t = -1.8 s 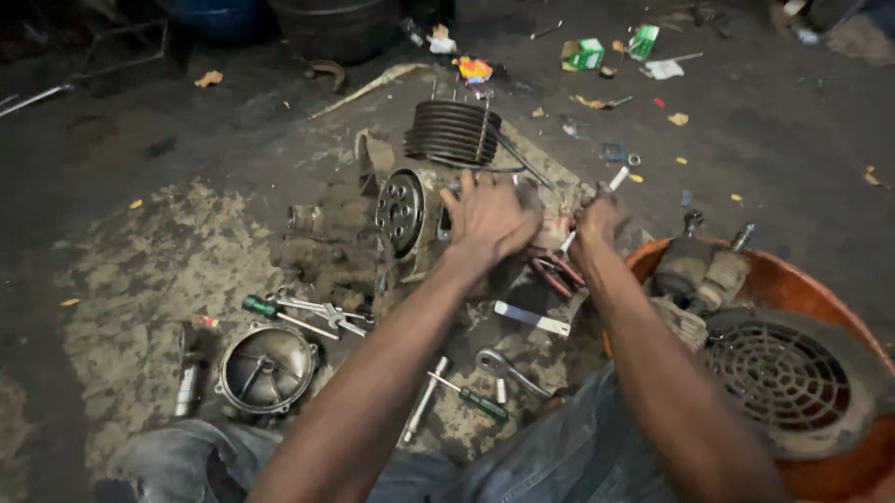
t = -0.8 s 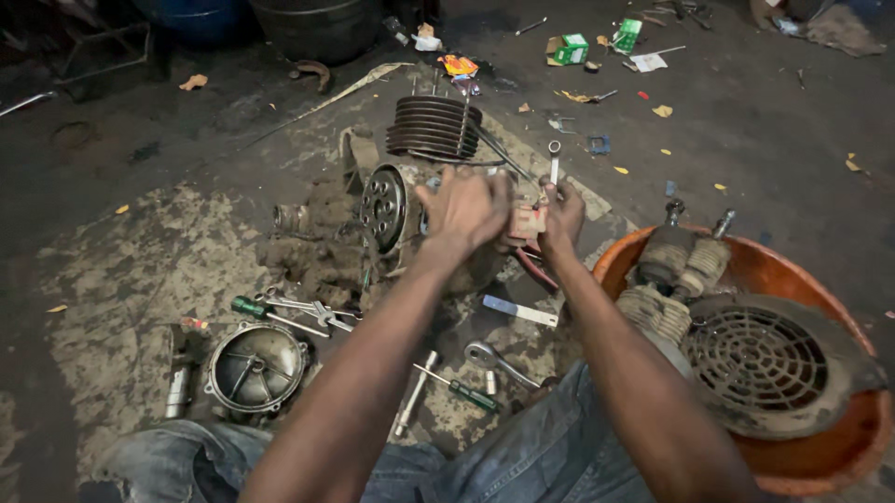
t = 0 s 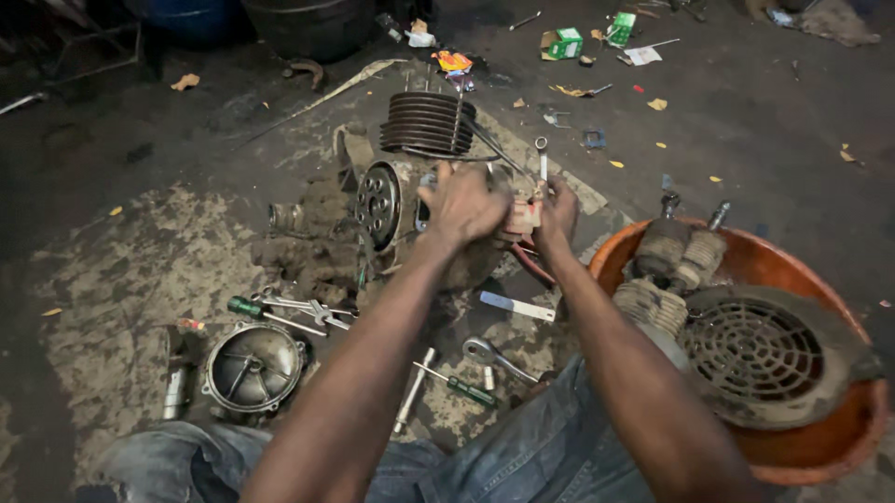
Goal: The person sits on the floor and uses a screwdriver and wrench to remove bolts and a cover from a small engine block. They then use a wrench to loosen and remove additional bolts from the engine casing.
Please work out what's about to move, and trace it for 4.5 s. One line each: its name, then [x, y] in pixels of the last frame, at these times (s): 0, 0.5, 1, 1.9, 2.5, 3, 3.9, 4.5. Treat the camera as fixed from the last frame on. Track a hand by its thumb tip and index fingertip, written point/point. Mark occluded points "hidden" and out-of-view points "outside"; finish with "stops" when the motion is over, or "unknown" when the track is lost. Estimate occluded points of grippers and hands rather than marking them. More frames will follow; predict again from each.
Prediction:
silver ring wrench: [543, 190] [540, 191] [534, 188] [530, 186] [530, 186] [533, 184] [648, 184] [598, 218]
left hand: [504, 177]/[486, 185] [502, 174]/[483, 191] [499, 172]/[479, 179] [498, 174]/[476, 181] [496, 168]/[474, 189] [496, 174]/[475, 189] [589, 278]/[576, 269] [506, 328]/[507, 320]
right hand: [539, 186]/[541, 181] [532, 191]/[539, 179] [526, 189]/[526, 181] [526, 189]/[527, 181] [528, 192]/[527, 182] [526, 189]/[524, 179] [643, 157]/[633, 161] [585, 210]/[599, 200]

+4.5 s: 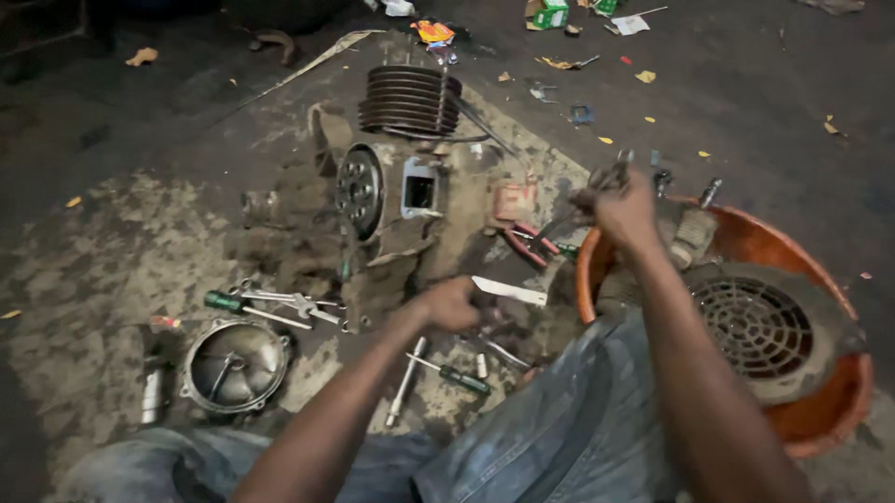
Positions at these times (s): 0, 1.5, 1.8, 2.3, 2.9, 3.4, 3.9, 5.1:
silver ring wrench: [594, 198] [523, 206] [524, 217] [533, 205] [535, 183] [480, 145] [465, 148] [466, 148]
left hand: [501, 316]/[502, 307] [471, 222]/[470, 215] [473, 222]/[471, 213] [472, 220]/[464, 200] [462, 222]/[471, 205] [478, 226]/[471, 210] [471, 218]/[472, 211] [483, 238]/[474, 217]
right hand: [581, 191]/[595, 179] [529, 139]/[548, 169] [514, 166]/[550, 200] [533, 152]/[561, 175] [544, 134]/[552, 134] [453, 69]/[475, 39] [444, 84]/[451, 57] [447, 80]/[461, 64]

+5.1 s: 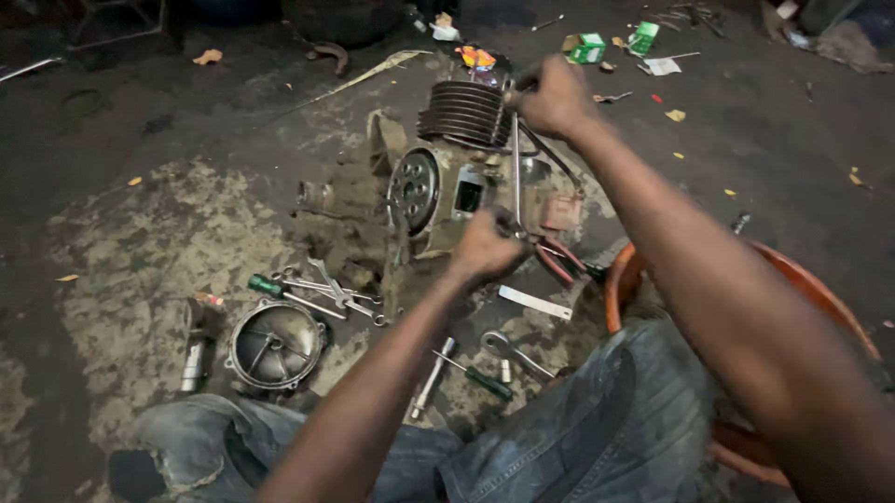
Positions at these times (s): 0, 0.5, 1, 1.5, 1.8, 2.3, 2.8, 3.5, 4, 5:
silver ring wrench: [516, 161] [562, 107] [599, 208] [603, 206] [599, 226] [584, 230] [584, 229] [580, 232] [575, 229] [586, 221]
reddish ignition coil with black cable: [561, 212] [561, 212] [561, 212] [561, 212] [561, 212] [571, 220] [575, 216] [570, 219] [565, 215] [584, 216]
left hand: [523, 244]/[514, 225] [522, 243]/[507, 217] [520, 236]/[513, 237] [520, 227]/[508, 237] [520, 238]/[512, 243] [516, 229]/[506, 242] [522, 226]/[516, 237] [518, 229]/[522, 239] [525, 226]/[519, 234] [512, 226]/[498, 233]
right hand: [508, 98]/[521, 85] [598, 39]/[615, 29] [647, 189]/[642, 197] [636, 184]/[638, 192] [616, 174]/[621, 176] [597, 173]/[597, 179] [592, 174]/[589, 183] [583, 177]/[584, 182] [577, 177]/[583, 181] [593, 156]/[577, 170]

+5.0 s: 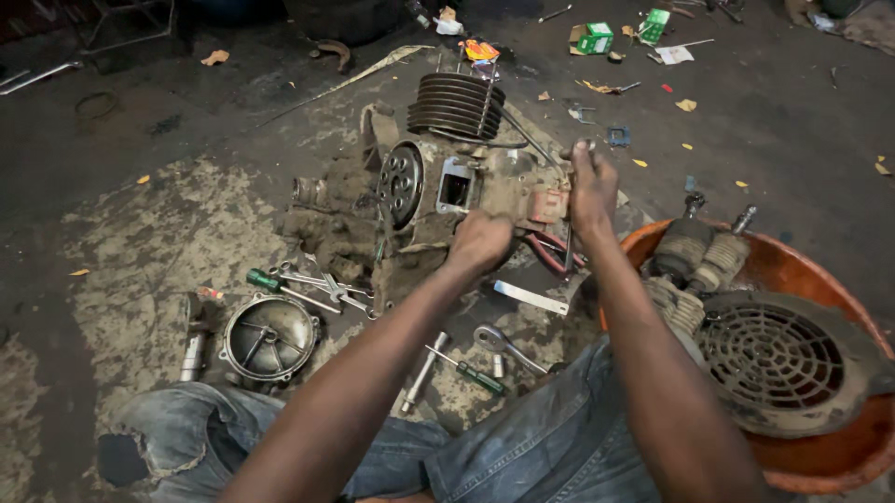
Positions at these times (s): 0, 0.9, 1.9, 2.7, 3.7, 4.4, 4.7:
silver ring wrench: [575, 212] [575, 193] [575, 183] [781, 161] [634, 189] [557, 176] [549, 260]
small engine block with finned cylinder: [421, 189] [421, 189] [421, 189] [421, 189] [421, 189] [425, 206] [427, 217]
reddish ignition coil with black cable: [548, 205] [542, 211] [543, 208] [748, 204] hidden [728, 391] [728, 391]
left hand: [501, 219]/[490, 227] [502, 215]/[508, 237] [479, 196]/[480, 214] [635, 206]/[611, 203] [554, 129]/[537, 120] [405, 175]/[366, 162] [377, 174]/[338, 166]
right hand: [578, 146]/[566, 160] [529, 184]/[545, 191] [531, 177]/[536, 182] [723, 180]/[741, 179] [599, 191]/[620, 202] [535, 154]/[553, 185] [529, 176]/[535, 184]

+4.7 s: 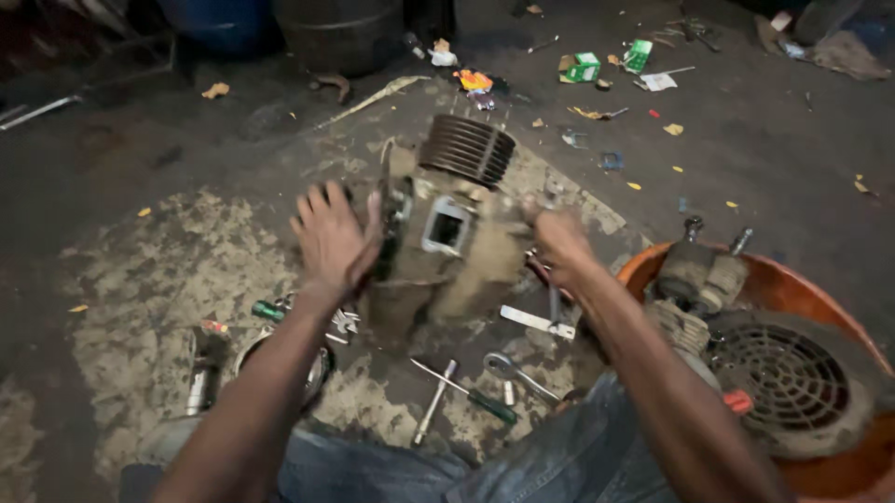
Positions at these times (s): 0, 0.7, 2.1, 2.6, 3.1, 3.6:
silver ring wrench: [548, 272] [459, 209] [438, 98] [378, 108] [466, 180] [490, 307]
small engine block with finned cylinder: [427, 235] [384, 212] [361, 190] [344, 171] stops
left hand: [377, 195]/[337, 188] [424, 270]/[395, 176] [362, 218]/[332, 200] [314, 188]/[251, 156] [300, 160]/[259, 157] [296, 163]/[261, 162]
right hand: [525, 191]/[530, 198] [431, 212]/[443, 226] [399, 91]/[429, 104] [338, 95]/[379, 92] [443, 166]/[460, 162] [553, 401]/[572, 370]

